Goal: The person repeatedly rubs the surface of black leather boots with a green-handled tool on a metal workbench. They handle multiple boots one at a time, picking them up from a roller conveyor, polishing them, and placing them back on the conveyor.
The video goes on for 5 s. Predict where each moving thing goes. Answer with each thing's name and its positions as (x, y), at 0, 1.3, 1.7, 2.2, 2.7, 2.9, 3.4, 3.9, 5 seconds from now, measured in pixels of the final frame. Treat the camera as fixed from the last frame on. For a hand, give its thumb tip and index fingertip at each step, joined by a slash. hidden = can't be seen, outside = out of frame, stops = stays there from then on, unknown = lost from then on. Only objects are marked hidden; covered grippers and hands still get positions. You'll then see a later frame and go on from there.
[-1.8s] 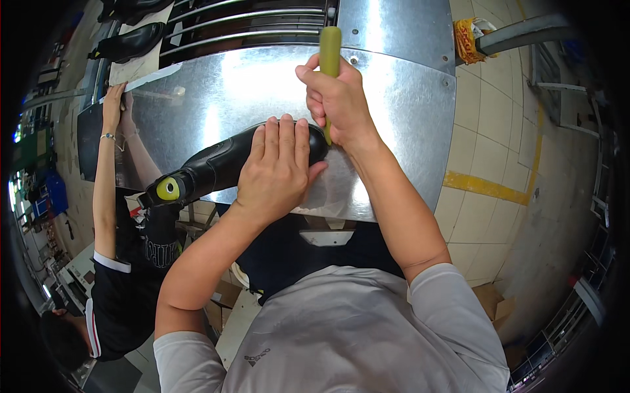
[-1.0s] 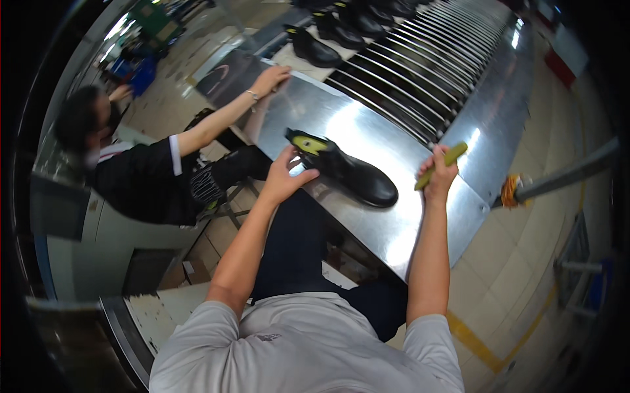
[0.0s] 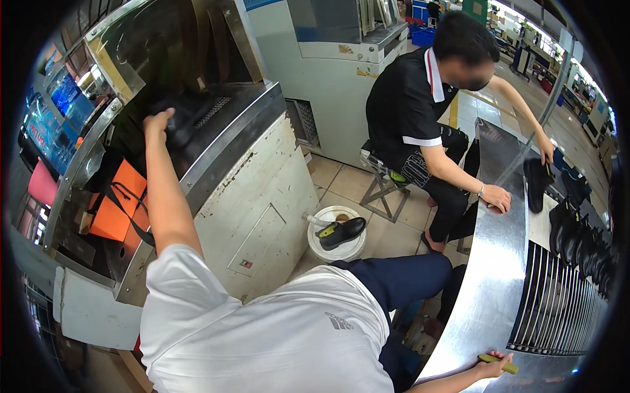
green rubbing tool: (498, 364) (486, 338) (485, 340) (482, 337) (492, 344) (498, 352) (518, 348) (515, 339) (496, 358)
black leather ankle boot: (561, 226) (561, 226) (556, 229) (552, 224) (514, 280) (483, 312) stops
left hand: (169, 105)/(163, 113) (536, 225)/(532, 218) (558, 228)/(550, 215) (553, 223)/(551, 225) (510, 263)/(508, 287) (480, 309)/(480, 309) (478, 318)/(475, 318) (476, 321)/(474, 319) (482, 319)/(478, 317)
right hand: (513, 354)/(511, 353) (484, 335)/(498, 329) (487, 327)/(496, 331) (482, 330)/(493, 329) (489, 341)/(503, 342) (496, 345)/(507, 348) (531, 344)/(525, 335) (524, 326)/(514, 326) (503, 348)/(491, 346)

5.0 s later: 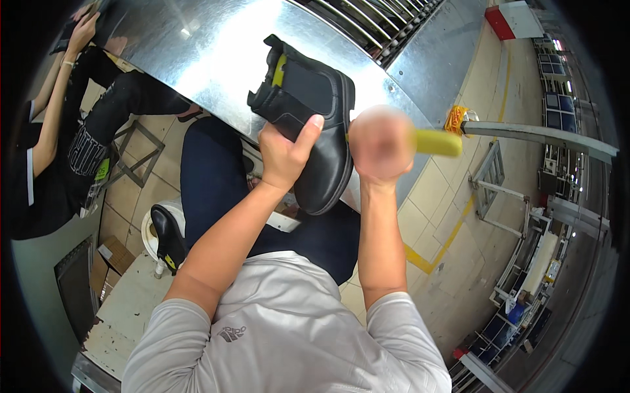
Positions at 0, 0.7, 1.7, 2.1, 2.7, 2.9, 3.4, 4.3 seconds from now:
green rubbing tool: (409, 141) (331, 263) (340, 142) (325, 137) (303, 113) (282, 109) (415, 177) (346, 93)
black leather ankle boot: (310, 123) (309, 127) (246, 181) (245, 177) (238, 191) (247, 183) (369, 192) (295, 145)
left hand: (318, 120)/(311, 119) (321, 117)/(308, 108) (220, 193)/(206, 154) (222, 195)/(209, 164) (229, 204)/(216, 174) (229, 197)/(222, 168) (299, 184)/(319, 164) (303, 197)/(326, 190)
right hand: (400, 121)/(380, 136) (295, 234)/(310, 235) (336, 117)/(320, 117) (317, 110)/(306, 114) (282, 103)/(275, 111) (264, 99)/(252, 108) (414, 155)/(401, 151) (315, 82)/(312, 92)

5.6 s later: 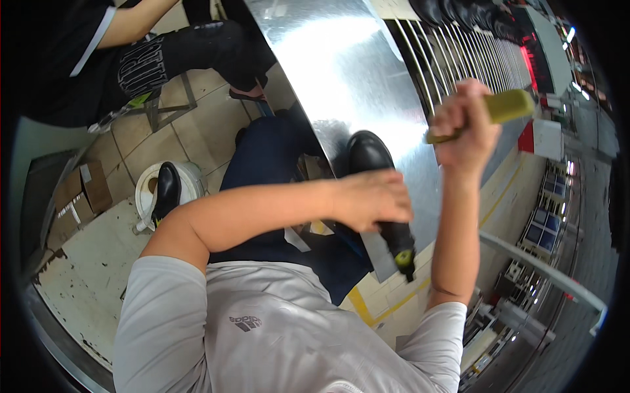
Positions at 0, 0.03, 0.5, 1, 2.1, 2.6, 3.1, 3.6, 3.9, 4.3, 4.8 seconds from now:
green rubbing tool: (482, 115) (496, 129) (471, 244) (422, 241) (440, 193) (434, 222) (434, 229) (423, 227) (420, 233) (400, 240) (393, 240)
black leather ankle boot: (379, 196) (384, 196) (394, 172) (393, 173) (390, 177) (378, 173) (368, 174) (375, 197) (351, 181) (332, 224) (325, 225)
left hand: (376, 231)/(404, 220) (380, 226)/(406, 213) (394, 182)/(396, 121) (370, 216)/(405, 198) (379, 221)/(409, 196) (387, 217)/(409, 191) (335, 175)/(356, 136) (357, 218)/(359, 197) (327, 188)/(333, 168) (290, 229)/(304, 204) (286, 233)/(300, 207)
right hand: (470, 89)/(458, 87) (493, 99)/(481, 96) (478, 229)/(472, 218) (435, 231)/(433, 217) (443, 184)/(439, 181) (442, 212)/(436, 208) (451, 217)/(438, 214) (434, 212)/(418, 214) (432, 217)/(421, 205) (415, 226)/(399, 211) (411, 228)/(394, 203)

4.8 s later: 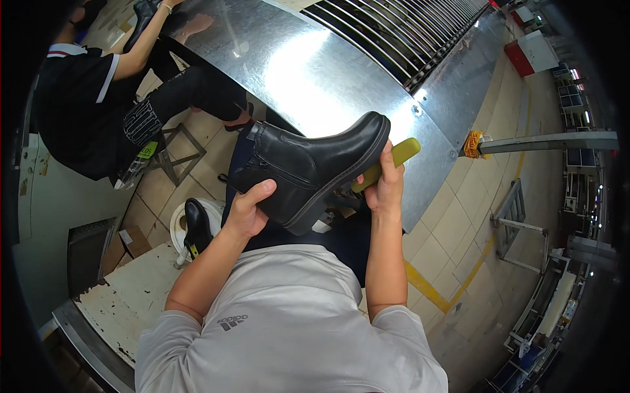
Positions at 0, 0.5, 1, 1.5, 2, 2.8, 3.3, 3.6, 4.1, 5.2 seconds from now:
green rubbing tool: (386, 164) (425, 135) (416, 138) (405, 120) (384, 155) (393, 171) (379, 167) (408, 142) (377, 95) (410, 104)
black leather ankle boot: (307, 169) (346, 144) (345, 143) (342, 145) (307, 157) (305, 169) (297, 161) (291, 148) (294, 152) (220, 176)
left hand: (271, 184)/(281, 163) (335, 171)/(338, 158) (331, 162)/(332, 160) (334, 168)/(335, 165) (283, 202)/(276, 175) (262, 207)/(266, 180) (261, 193)/(264, 164) (255, 174)/(258, 147) (257, 175)/(260, 148) (215, 194)/(186, 175)
right hand: (392, 140)/(371, 131) (425, 112)/(421, 111) (429, 115)/(420, 114) (401, 103)/(397, 107) (376, 136)/(371, 120) (384, 158)/(378, 126) (370, 150)/(371, 132) (414, 118)/(398, 113) (364, 76)/(361, 85) (408, 81)/(401, 76)

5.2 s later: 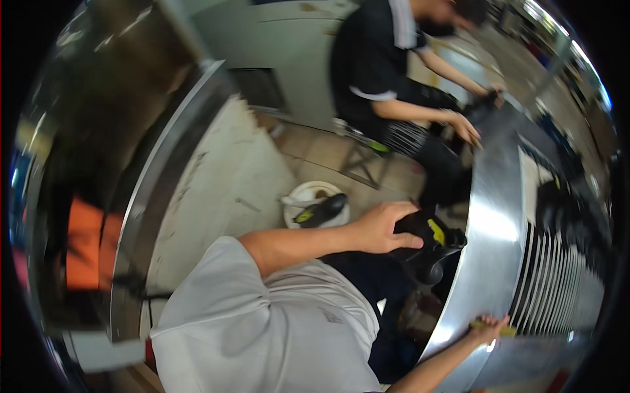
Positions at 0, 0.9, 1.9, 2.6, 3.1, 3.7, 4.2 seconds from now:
green rubbing tool: (493, 328) (492, 324) (490, 340) (470, 307) (471, 308) (483, 314) (494, 345)
black leather ankle boot: (425, 246) (100, 135) hidden hidden hidden hidden hidden
black leather ankle boot: (549, 206) (549, 206) (549, 206) (549, 206) (540, 201) (534, 318) (496, 290)
left hand: (412, 246)/(413, 217) (104, 137)/(94, 149) (148, 34)/(125, 36) (520, 181)/(516, 175) (538, 187)/(519, 171) (503, 235)/(500, 259) (483, 280)/(478, 279)
right hand: (509, 316)/(509, 310) (505, 312)/(505, 306) (498, 327)/(503, 327) (472, 294)/(485, 300) (476, 294)/(482, 304) (490, 306)/(494, 310) (507, 333)/(502, 331)

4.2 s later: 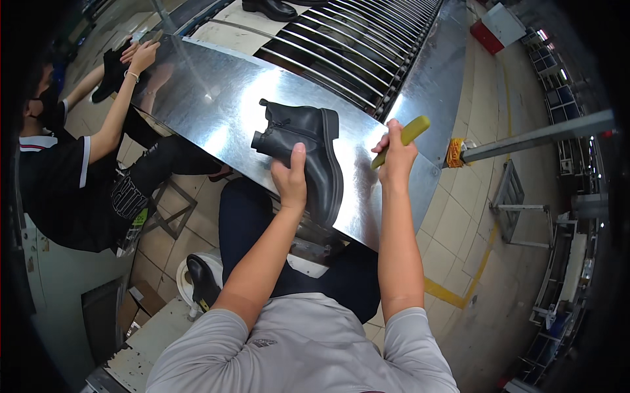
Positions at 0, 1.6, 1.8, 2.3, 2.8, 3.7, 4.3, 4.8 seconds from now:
green rubbing tool: (401, 141) (359, 117) (355, 102) (358, 87) (365, 103) (320, 99) (359, 87) (370, 141)
left hand: (298, 147)/(300, 146) (314, 154)/(304, 146) (316, 155)/(305, 146) (312, 152)/(304, 146) (312, 154)/(303, 148) (312, 160)/(307, 154) (309, 157)/(304, 150) (303, 155)/(304, 154)
right hand: (393, 122)/(387, 125) (354, 98)/(349, 107) (343, 84)/(349, 87) (350, 66)/(352, 76) (372, 77)/(361, 95) (309, 85)/(318, 99) (360, 63)/(351, 81) (370, 123)/(358, 143)

